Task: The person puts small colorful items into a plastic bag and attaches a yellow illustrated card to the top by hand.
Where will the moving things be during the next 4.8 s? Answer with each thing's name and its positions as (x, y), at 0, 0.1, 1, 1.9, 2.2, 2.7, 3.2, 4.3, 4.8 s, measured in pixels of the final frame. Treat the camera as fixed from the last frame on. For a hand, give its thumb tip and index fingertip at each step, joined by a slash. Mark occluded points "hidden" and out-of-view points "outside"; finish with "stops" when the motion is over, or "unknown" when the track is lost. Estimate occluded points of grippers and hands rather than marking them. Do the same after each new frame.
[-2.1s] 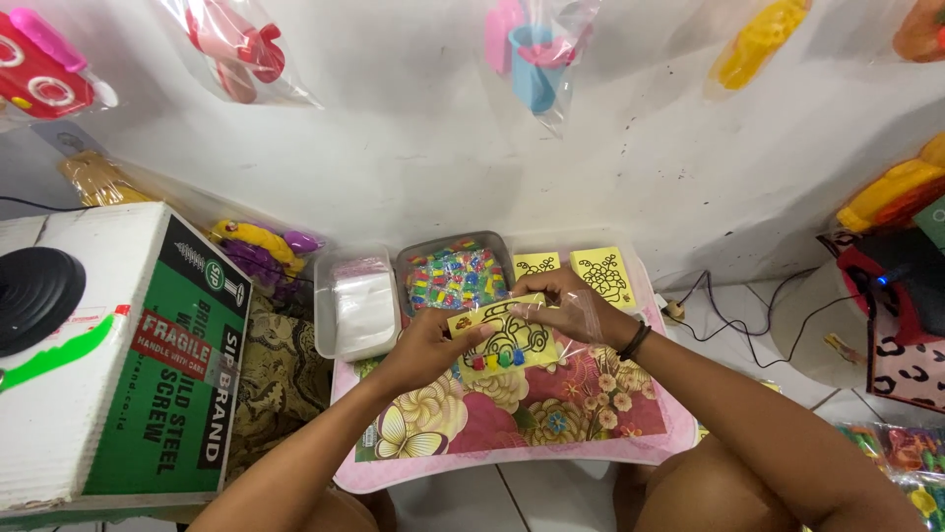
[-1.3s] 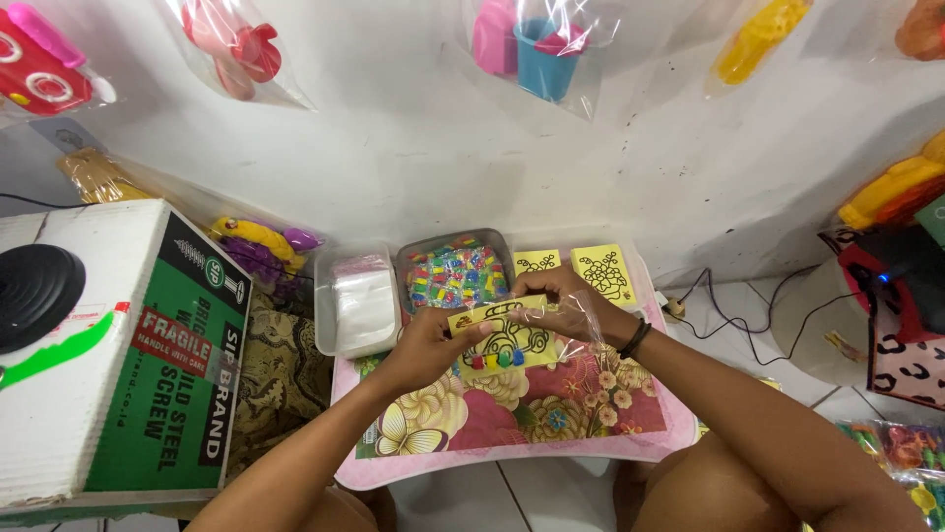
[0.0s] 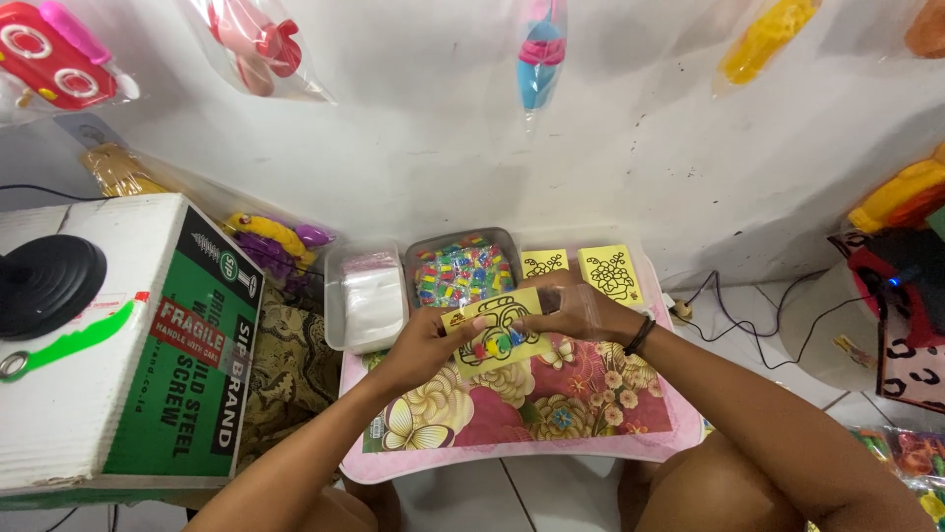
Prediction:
clear plastic bag with yellow car card and colorful items: (496, 331) (497, 330) (495, 331) (473, 305) (473, 298) (474, 297) (474, 292) (509, 305) (505, 303)
left hand: (479, 326)/(477, 348) (479, 325)/(477, 348) (479, 324)/(478, 347) (460, 298)/(451, 330) (459, 293)/(455, 321) (463, 292)/(459, 325) (461, 285)/(461, 318) (466, 317)/(477, 314) (476, 334)/(476, 325)
right hand: (503, 323)/(517, 300) (513, 319)/(518, 297) (503, 325)/(516, 307) (555, 243)/(551, 232) (522, 294)/(516, 229) (514, 304)/(515, 227) (524, 286)/(532, 216) (527, 296)/(507, 285) (523, 292)/(504, 283)

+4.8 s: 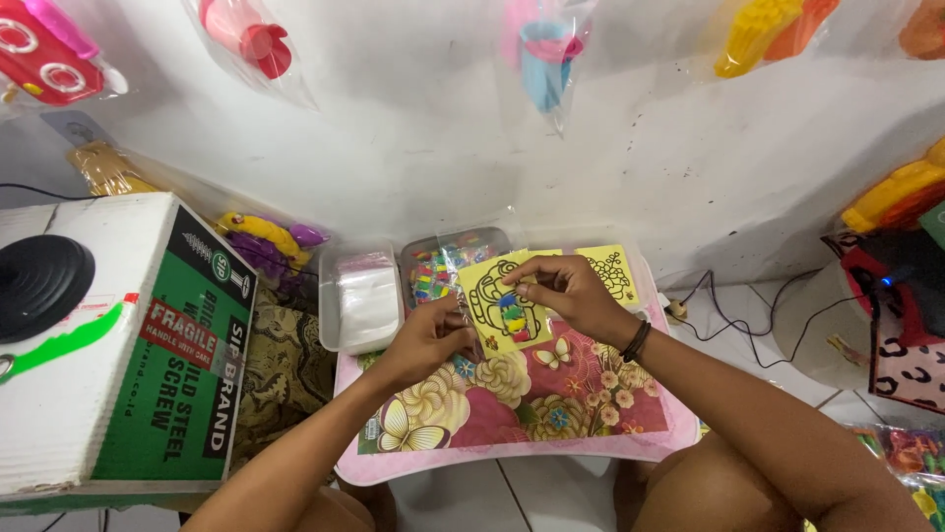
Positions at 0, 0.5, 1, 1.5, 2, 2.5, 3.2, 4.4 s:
left hand: (473, 332)/(473, 323) (473, 332)/(482, 317) (475, 325)/(479, 320) (478, 315)/(475, 326) (477, 311)/(474, 308) (474, 344)/(473, 282) (486, 356)/(470, 276) (493, 346)/(451, 265)
right hand: (521, 290)/(503, 281) (519, 291)/(502, 281) (518, 290)/(502, 282) (517, 295)/(501, 286) (517, 299)/(499, 291) (519, 295)/(501, 288) (518, 294)/(501, 287) (510, 316)/(493, 252)

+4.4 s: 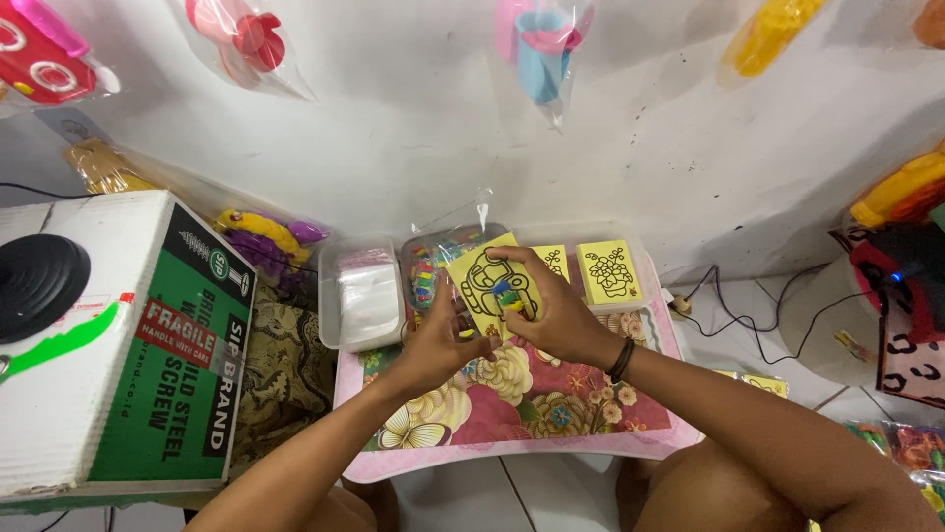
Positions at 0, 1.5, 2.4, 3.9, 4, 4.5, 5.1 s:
clear plastic bag with yellow car card and colorful items: (492, 287) (491, 290) (488, 299) (498, 310) stops
left hand: (494, 345)/(451, 264) (479, 317)/(465, 265) (474, 310)/(462, 278) (462, 296)/(456, 276) (464, 299)/(459, 276) (469, 304)/(462, 282) (462, 301)/(457, 272)
right hand: (510, 315)/(493, 251) (494, 318)/(490, 255) (502, 317)/(483, 259) (509, 299)/(491, 242) (508, 301)/(489, 244) (508, 300)/(490, 245) (514, 291)/(494, 245)

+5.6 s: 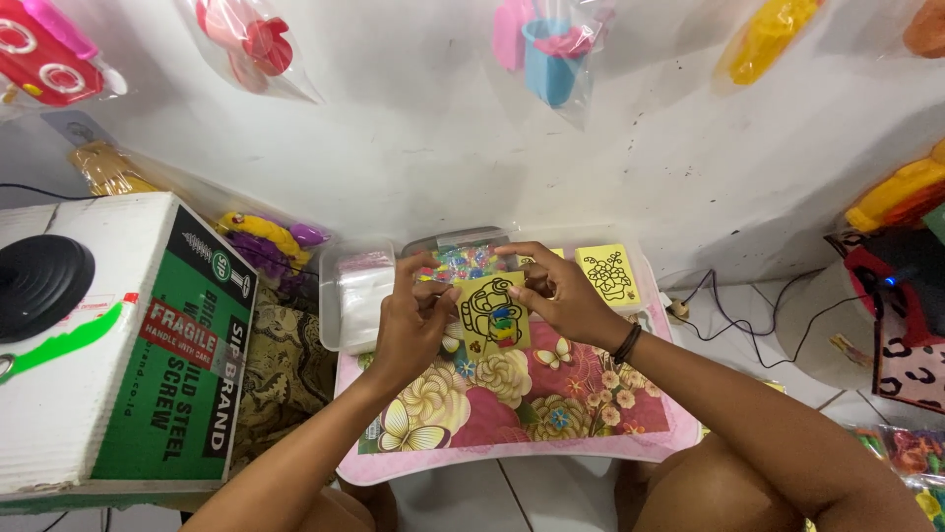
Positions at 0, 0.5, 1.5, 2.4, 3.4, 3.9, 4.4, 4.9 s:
left hand: (452, 292)/(438, 266) (453, 289)/(459, 280) (452, 288)/(455, 293) (474, 305)/(469, 324) (469, 304)/(465, 321) (466, 300)/(459, 320) (469, 302)/(459, 304) (459, 302)/(452, 290)
right hand: (515, 288)/(495, 249) (519, 280)/(503, 267) (520, 270)/(523, 294) (524, 265)/(525, 285) (520, 274)/(526, 299) (520, 275)/(525, 296) (516, 283)/(523, 284) (518, 284)/(524, 287)

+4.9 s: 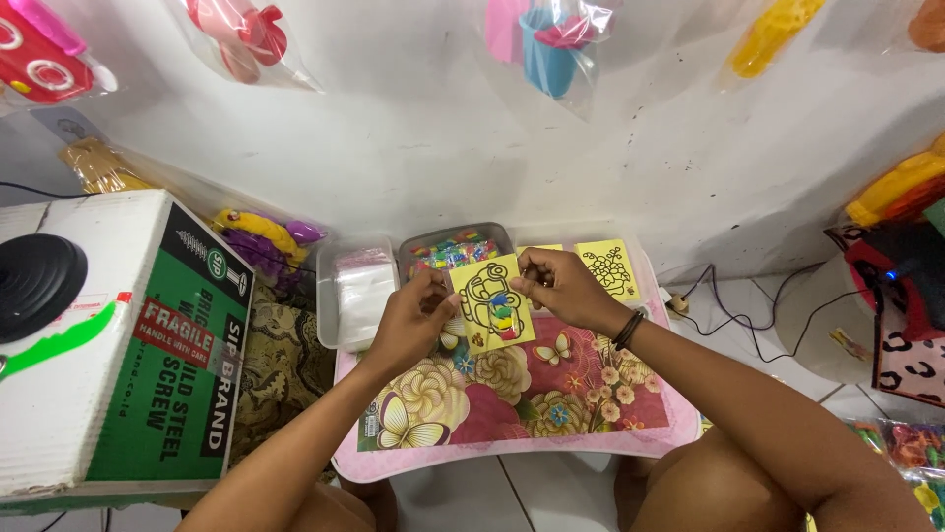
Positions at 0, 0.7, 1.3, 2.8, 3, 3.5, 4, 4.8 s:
left hand: (458, 299)/(451, 288) (452, 294)/(448, 284) (448, 294)/(436, 264) (441, 278)/(446, 295) (439, 276)/(443, 293) (439, 277)/(447, 279) (443, 281)/(449, 290) (453, 288)/(450, 299)

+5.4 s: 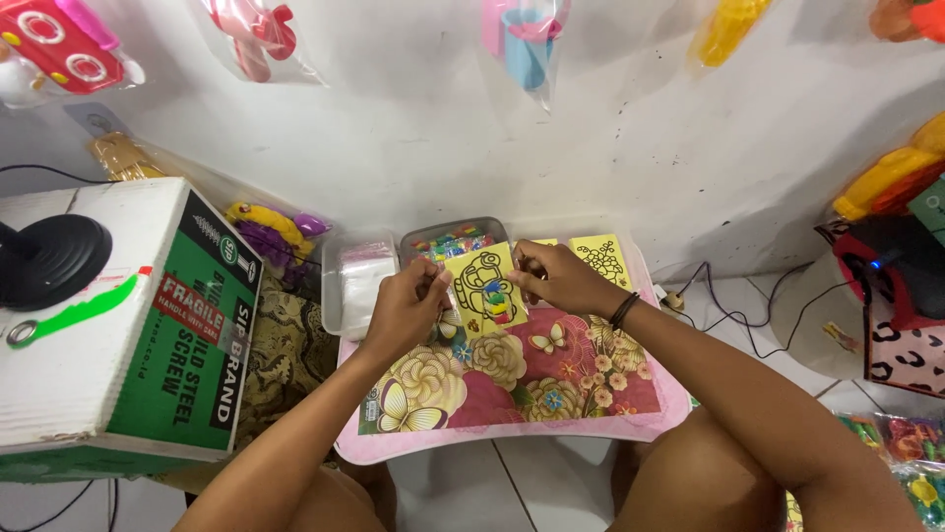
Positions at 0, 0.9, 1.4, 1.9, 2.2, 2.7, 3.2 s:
clear plastic bag with yellow car card and colorful items: (487, 291) (492, 303) (494, 305) (496, 310) (511, 300) (615, 247) (791, 336)
left hand: (447, 275)/(446, 288) (456, 292)/(449, 297) (450, 296)/(450, 294) (452, 300)/(452, 301) (449, 292)/(450, 302) (484, 301)/(477, 300) (422, 333)/(418, 331)
right hand: (512, 274)/(521, 277) (523, 285)/(531, 299) (524, 289)/(533, 300) (524, 299)/(534, 310) (532, 283)/(543, 290) (644, 227)/(670, 237) (833, 337)/(854, 313)

